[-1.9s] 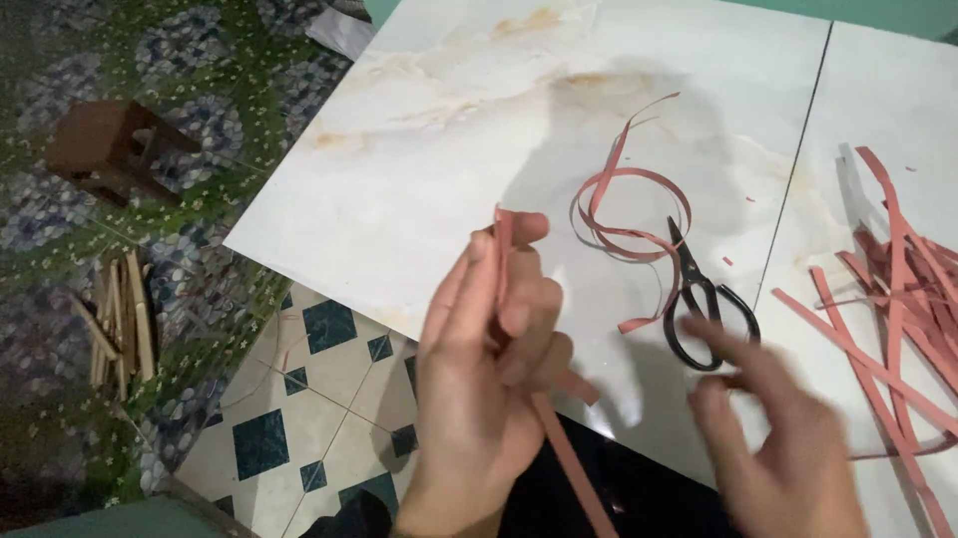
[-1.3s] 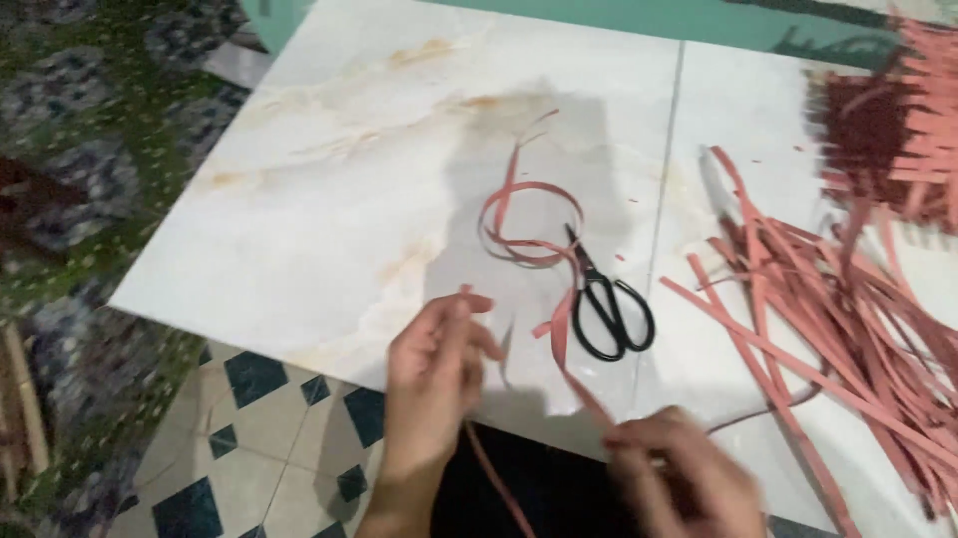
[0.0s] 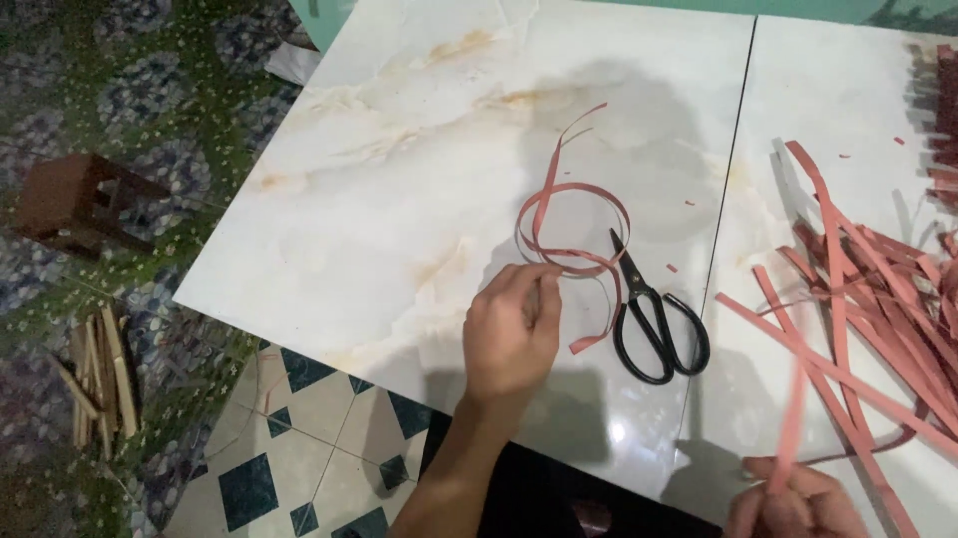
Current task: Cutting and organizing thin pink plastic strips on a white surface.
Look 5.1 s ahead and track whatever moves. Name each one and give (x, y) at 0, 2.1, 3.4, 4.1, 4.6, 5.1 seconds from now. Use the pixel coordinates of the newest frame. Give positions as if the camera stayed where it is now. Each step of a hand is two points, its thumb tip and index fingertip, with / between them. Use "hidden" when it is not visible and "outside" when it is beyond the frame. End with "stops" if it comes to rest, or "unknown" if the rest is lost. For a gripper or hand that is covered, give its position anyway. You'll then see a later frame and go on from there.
black scissors: (645, 302) (645, 302) (639, 308) (645, 386) (741, 415) (627, 457)
straight pink plastic strip: (784, 456) hidden (657, 319) (676, 368) (819, 464) (672, 467)
long curled pink plastic strip: (569, 247) (499, 399) (447, 468) (424, 459) (436, 426) (492, 428)
left hand: (547, 279)/(559, 271) (383, 405)/(425, 390) (430, 455)/(483, 468) outside (421, 437)/(447, 440) (460, 429)/(501, 418)

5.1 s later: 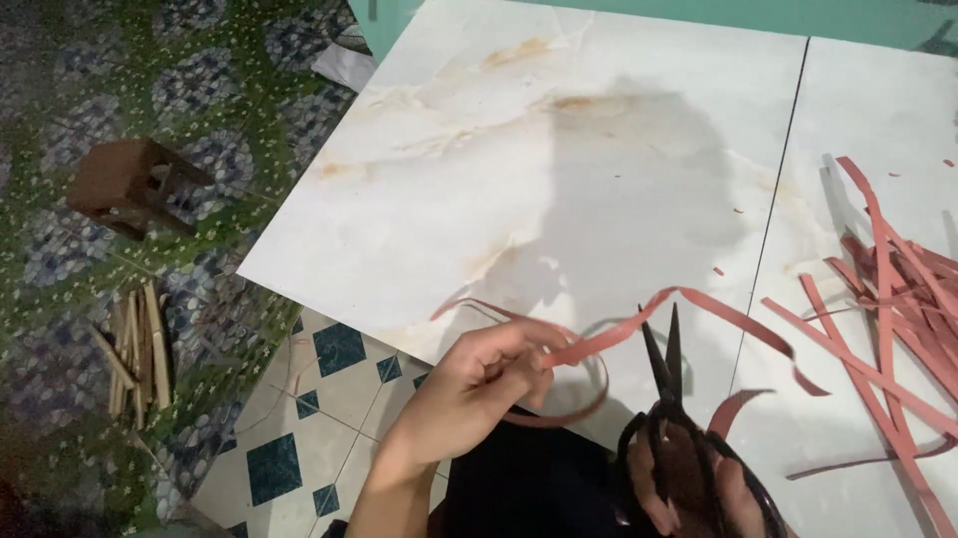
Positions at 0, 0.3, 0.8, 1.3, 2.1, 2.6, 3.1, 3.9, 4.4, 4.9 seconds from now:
black scissors: (672, 421) (664, 407) (641, 387) (676, 341) (672, 278) (691, 455) (783, 405) (887, 416) outside (766, 370)
straight pink plastic strip: (724, 418) (704, 395) (673, 360) (712, 337) (708, 383) (770, 493) (866, 422) (911, 514) outside (852, 408)
long curled pink plastic strip: (576, 353) (572, 354) (573, 340) (573, 351) (588, 374) (597, 359) (616, 366) (714, 406) (715, 408) (702, 258)
left hand: (543, 358)/(576, 355) (541, 352)/(585, 351) (540, 339)/(586, 331) (532, 315)/(565, 304) (531, 349)/(572, 351) (551, 348)/(569, 354) (575, 352)/(593, 369) (718, 456)/(729, 447) (755, 433)/(770, 465) (678, 257)/(693, 273)
right hand: (734, 461)/(713, 437) (706, 424)/(663, 508) (661, 375)/(654, 480) (644, 346)/(660, 429) (667, 278)/(683, 340) (674, 472)/(662, 486) (813, 443)/(753, 431) (803, 451)/(779, 447) (854, 467)/(858, 506) (760, 404)/(736, 382)

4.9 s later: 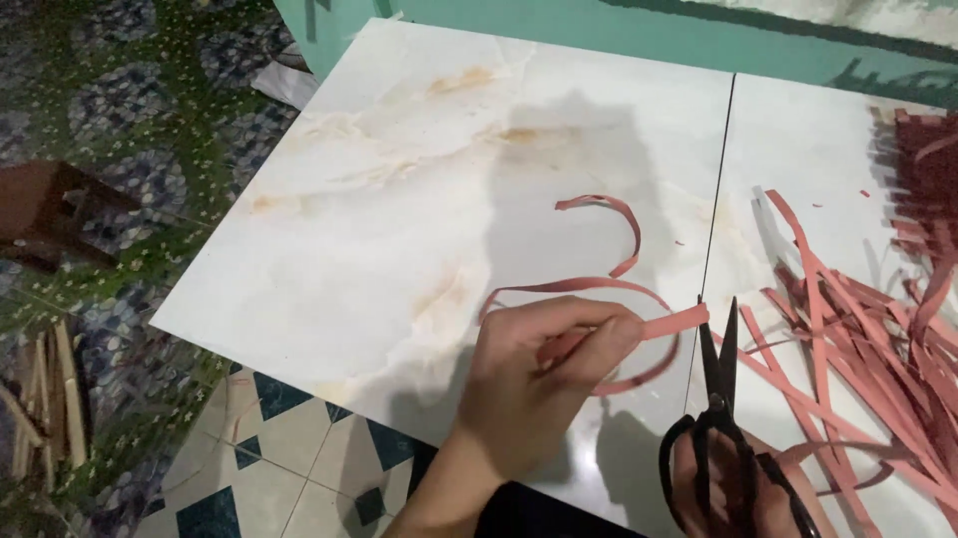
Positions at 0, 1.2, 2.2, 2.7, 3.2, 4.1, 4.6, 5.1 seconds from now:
black scissors: (718, 418) (696, 335) (748, 417) (636, 390) (620, 379) stops
straight pink plastic strip: (801, 453) (757, 344) (761, 393) (680, 374) (689, 349) (634, 393) (618, 435) (619, 450)
long curled pink plastic strip: (651, 326) (625, 291) (583, 387) (579, 358) (556, 313) (559, 325) (587, 350) (595, 363)
left hand: (627, 328)/(643, 340) (560, 250)/(582, 270) (503, 345)/(524, 343) (519, 377)/(539, 370) (475, 352)/(501, 380) (591, 470)/(620, 409) (612, 475)/(618, 431) (621, 495)/(607, 492)
right hand: (714, 449)/(690, 427) (694, 375)/(717, 441) (671, 375)/(705, 452) (634, 400)/(676, 435) (641, 354)/(661, 390) (632, 408)/(597, 389) (623, 411)/(596, 408) (628, 405)/(596, 420)

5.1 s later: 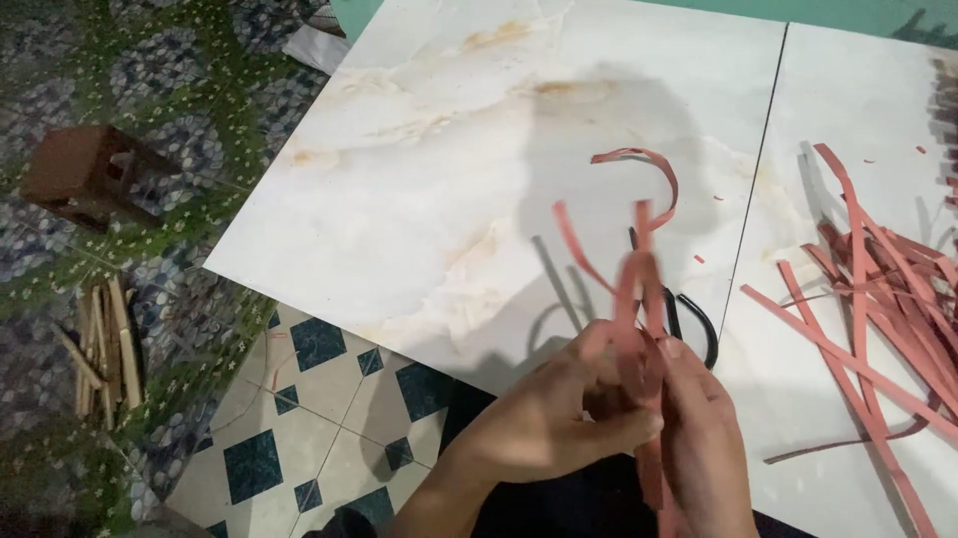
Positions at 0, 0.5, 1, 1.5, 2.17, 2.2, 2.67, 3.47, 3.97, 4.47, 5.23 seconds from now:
straight pink plastic strip: (653, 381) (685, 351) (687, 423) (743, 411) (810, 404) (810, 403) (800, 416) (801, 416) (734, 338) (626, 360) (620, 376)
long curled pink plastic strip: (632, 299) (724, 321) (847, 316) (764, 397) (837, 376) (837, 375) (832, 377) (837, 379) (729, 267) (592, 325) (555, 271)
left hand: (656, 414)/(641, 412) (644, 411)/(645, 389) (657, 446)/(650, 447) (675, 454)/(662, 492) (747, 512)/(704, 525) (745, 510)/(705, 523) (740, 517)/(714, 521) (744, 535)/(715, 531) (701, 382)/(705, 336) (587, 327)/(599, 291) (592, 308)/(619, 330)
right hand: (662, 344)/(629, 359) (706, 325)/(663, 338) (848, 305)/(782, 353) (936, 240)/(870, 311) outside outside unknown

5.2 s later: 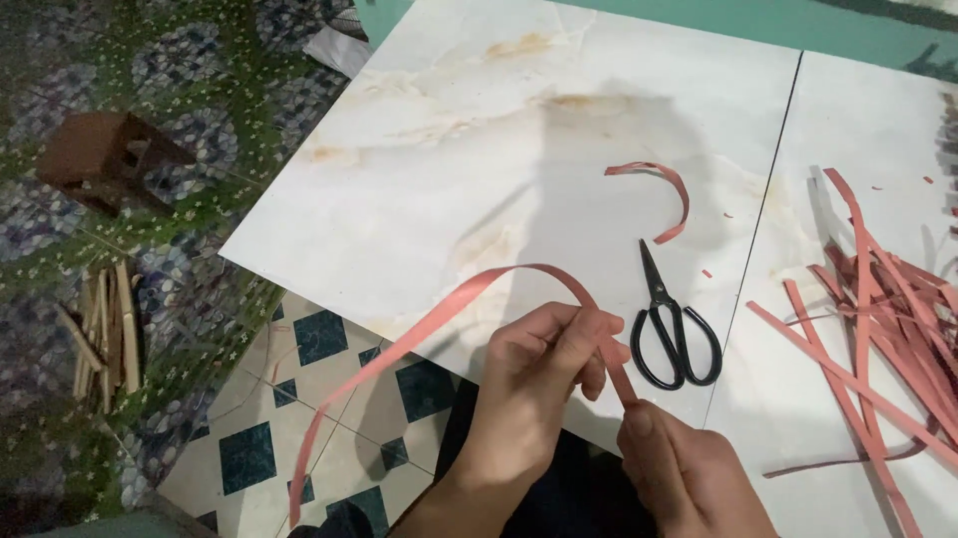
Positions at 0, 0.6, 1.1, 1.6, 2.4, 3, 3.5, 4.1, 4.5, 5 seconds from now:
straight pink plastic strip: (620, 381) (600, 362) (586, 356) (579, 357) (462, 355) (434, 367) (432, 363) (476, 407) (476, 383) (475, 335)
long curled pink plastic strip: (561, 276) (546, 277) (559, 301) (550, 278) (378, 235) (363, 281) (361, 276) (475, 217) (579, 300) (669, 405)
left hand: (596, 313)/(621, 336) (566, 301)/(597, 325) (534, 291)/(573, 315) (552, 293)/(588, 308) (365, 230)/(393, 221) (319, 231)/(347, 215) (323, 231)/(350, 217) (413, 264)/(481, 264) (540, 344)/(588, 368) (601, 419)/(600, 472)
right hand: (633, 406)/(650, 476) (624, 375)/(642, 439) (620, 392)/(593, 432) (612, 386)/(588, 416) (542, 454)/(509, 445) (512, 476)/(491, 501) (532, 481)/(518, 516) (527, 461)/(508, 461) (536, 431)/(511, 409) (647, 421)/(645, 433)

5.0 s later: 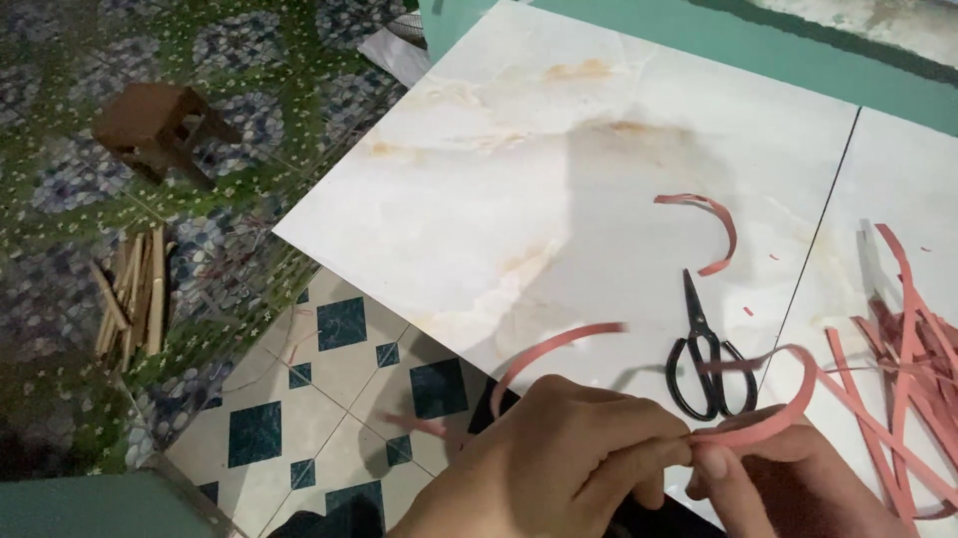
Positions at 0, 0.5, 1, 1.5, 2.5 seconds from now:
black scissors: (704, 341) (704, 341) (699, 343) (723, 402) (676, 436)
straight pink plastic strip: (554, 342) (582, 354) (552, 322) (579, 311) (650, 381)
long curled pink plastic strip: (733, 435) (744, 435) (682, 357) (667, 343) (672, 378)
left hand: (679, 438)/(668, 489) (688, 446)/(671, 468) (647, 371)/(623, 408) (639, 359)/(610, 404) (660, 383)/(647, 429)
right hand: (699, 450)/(696, 461) (722, 436)/(718, 450) (692, 383)/(725, 381) (719, 441)/(721, 441) (698, 505)/(677, 505)

